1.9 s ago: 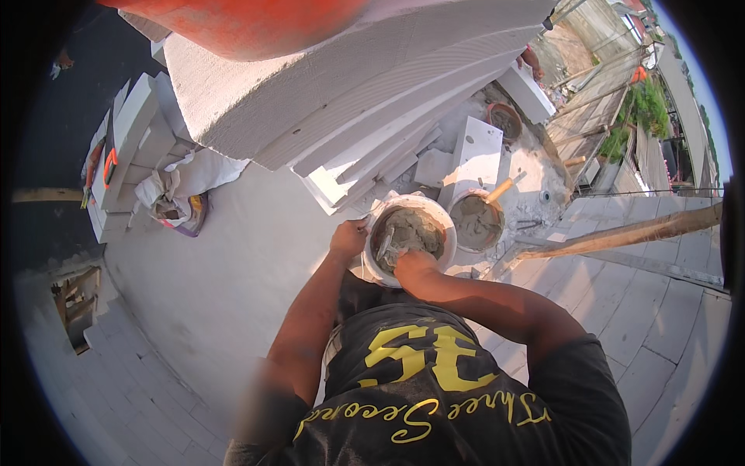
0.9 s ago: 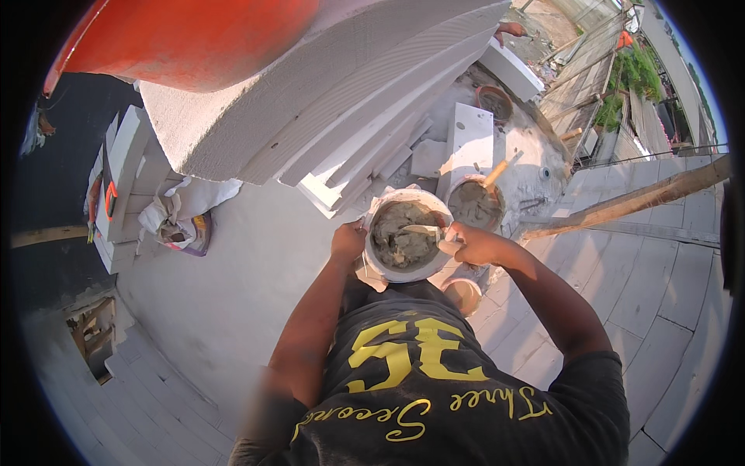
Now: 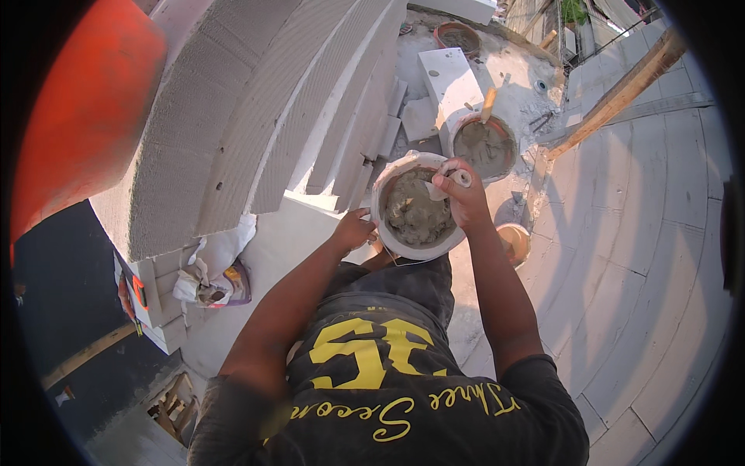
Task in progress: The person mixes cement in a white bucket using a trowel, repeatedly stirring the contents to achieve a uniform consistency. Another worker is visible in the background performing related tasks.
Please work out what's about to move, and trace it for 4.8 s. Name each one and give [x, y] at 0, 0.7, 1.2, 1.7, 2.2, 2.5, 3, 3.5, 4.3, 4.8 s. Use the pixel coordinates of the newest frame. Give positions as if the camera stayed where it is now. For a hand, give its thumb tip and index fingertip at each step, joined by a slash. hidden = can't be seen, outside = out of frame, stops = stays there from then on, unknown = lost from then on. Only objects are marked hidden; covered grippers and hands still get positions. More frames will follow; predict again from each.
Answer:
wooden-handled mixing trowel: [442, 185] [446, 190] [434, 202] [454, 194] [459, 197] [456, 201] [439, 200] [453, 190] [441, 200] [447, 207]
right hand: [437, 175]/[441, 178] [442, 169]/[445, 180] [425, 194]/[429, 201] [450, 180]/[452, 192] [459, 175]/[460, 186] [457, 182]/[457, 192] [438, 187]/[437, 199] [450, 171]/[452, 182] [437, 184]/[440, 191] [449, 193]/[451, 200]

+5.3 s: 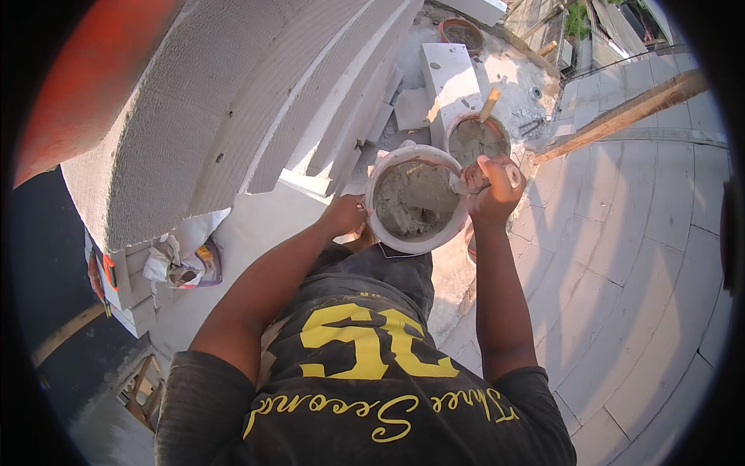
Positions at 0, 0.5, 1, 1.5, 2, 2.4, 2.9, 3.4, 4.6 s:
wooden-handled mixing trowel: [473, 179] [461, 198] [465, 199] [460, 202] [436, 201] [435, 200] [438, 197] [444, 188] [446, 195]
orange water bucket with wire handle: [87, 76] [87, 76] [87, 76] [87, 76] [95, 30] hidden [205, 275] [340, 255] [359, 239]
left hand: [366, 212]/[368, 200] [368, 214]/[368, 205] [368, 212]/[367, 196] [346, 290]/[345, 245] unknown
right hand: [481, 163]/[483, 170] [458, 189]/[460, 195] [467, 183]/[468, 190] [456, 193]/[460, 198] [431, 192]/[435, 191] [431, 193]/[434, 191] [434, 192]/[436, 189] [437, 193]/[437, 189] [440, 200]/[438, 196]

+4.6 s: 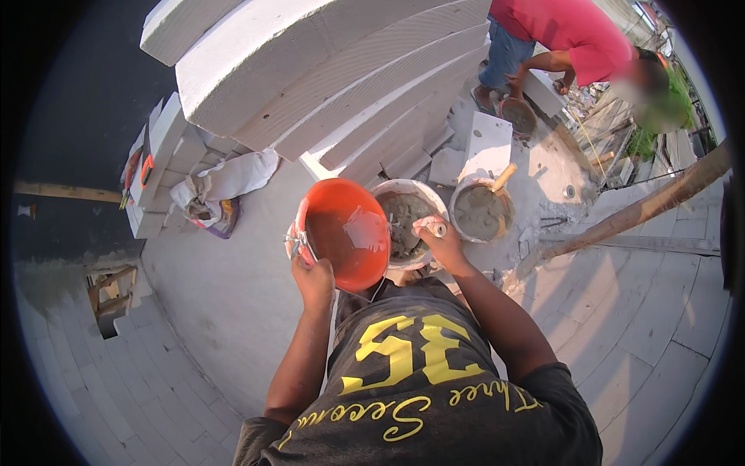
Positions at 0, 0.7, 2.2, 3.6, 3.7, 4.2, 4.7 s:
white bucket of cement: [407, 224] [407, 224] [407, 224] [407, 224] [405, 226] [414, 232] [422, 235]
wooden-handled mixing trowel: [425, 228] [425, 227] [412, 214] [427, 231] [431, 228] [416, 200] [390, 243]
orange water bucket with wire handle: [343, 235] [340, 233] [121, 194] [220, 57] stops
left hand: [325, 262]/[319, 248] [326, 259]/[320, 240] [85, 330]/[66, 283] [329, 225]/[320, 206] [358, 235]/[349, 213] [371, 230]/[375, 213] [372, 230]/[382, 218]
right hand: [419, 230]/[419, 227] [416, 230]/[416, 226] [402, 210]/[407, 215] [422, 222]/[424, 220] [424, 228]/[425, 227] [413, 213]/[414, 215] [402, 267]/[391, 246]

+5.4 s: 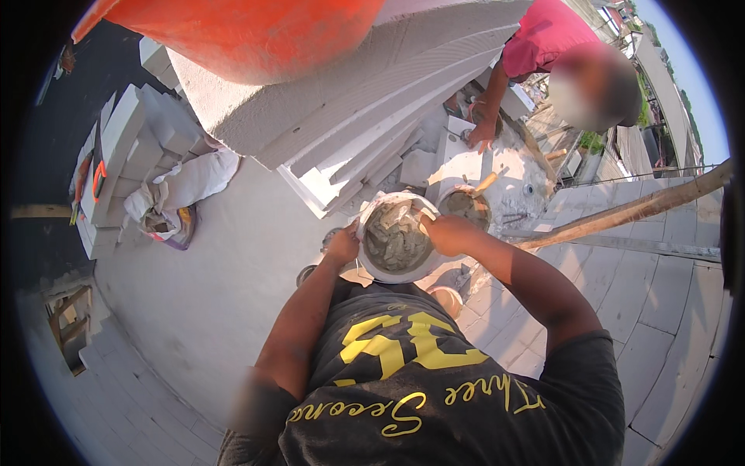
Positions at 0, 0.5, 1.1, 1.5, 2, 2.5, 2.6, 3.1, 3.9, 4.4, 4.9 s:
wooden-handled mixing trowel: [417, 216] [417, 246] [414, 215] [427, 220] [424, 229] [432, 262] [425, 267] [415, 264] [426, 242] [427, 253] [410, 245]
left hand: [356, 238]/[356, 217] [357, 237]/[355, 223] [356, 237]/[353, 233] [356, 238]/[354, 239] [360, 235]/[357, 236] [358, 231]/[358, 236] [357, 232]/[357, 237] [345, 234]/[344, 237] [354, 237]/[352, 240] stops
right hand: [441, 241]/[427, 223] [439, 275]/[428, 254] [427, 242]/[429, 235] [445, 239]/[442, 235] [451, 252]/[453, 250] [434, 274]/[435, 275] [426, 278]/[427, 279] [413, 261]/[409, 265] [435, 272]/[438, 251] [453, 273]/[445, 263] [429, 270]/[424, 260]

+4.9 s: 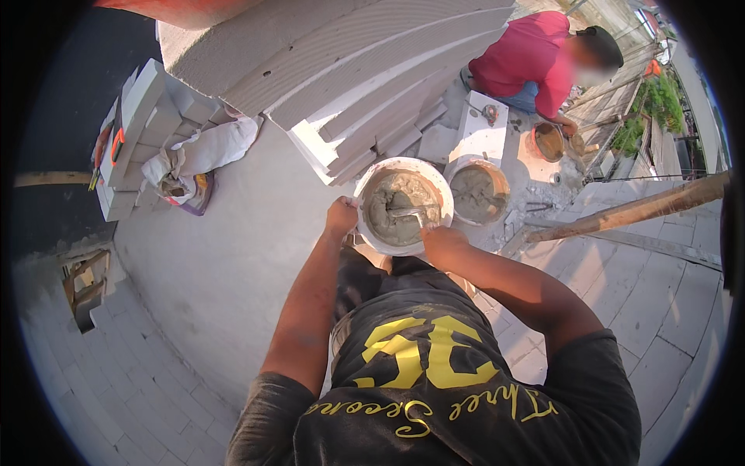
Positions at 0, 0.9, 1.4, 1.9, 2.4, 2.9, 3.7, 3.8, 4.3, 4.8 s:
wooden-handled mixing trowel: [414, 216] [425, 205] [422, 207] [429, 200] [426, 215] [417, 177] [437, 212] [435, 217] [414, 238] [444, 233]
left hand: [358, 202]/[357, 205] [358, 200]/[357, 203] [358, 205]/[359, 205] [362, 205]/[362, 206] [363, 203]/[363, 205] [364, 200]/[360, 209] [369, 200]/[373, 215] [368, 200]/[373, 215] [362, 198]/[365, 213] [364, 201]/[365, 211]
right hand: [433, 244]/[429, 234] [460, 230]/[449, 216] [446, 246]/[436, 225] [450, 228]/[440, 200] [457, 243]/[454, 215] [436, 200]/[435, 189] [460, 228]/[459, 224] [454, 236]/[454, 231] [424, 241]/[417, 248] [466, 240]/[457, 247]

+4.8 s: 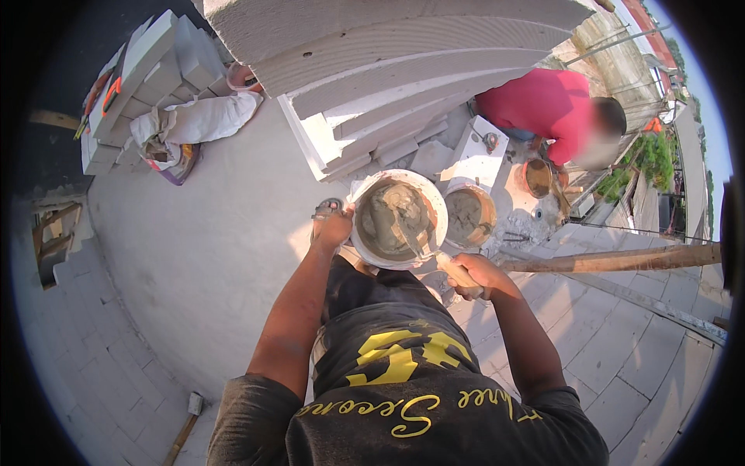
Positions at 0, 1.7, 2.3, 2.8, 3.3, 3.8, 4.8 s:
wooden-handled mixing trowel: [431, 252] [429, 213] [424, 214] [439, 211] [443, 214] [433, 222] [450, 213]
left hand: [350, 204]/[348, 214] [340, 218]/[337, 226] stops
right hand: [452, 263]/[441, 268] [437, 193]/[434, 208] [434, 194]/[430, 208] [443, 199]/[440, 209] [449, 202]/[448, 213] [444, 204]/[440, 216] [456, 195]/[452, 209]

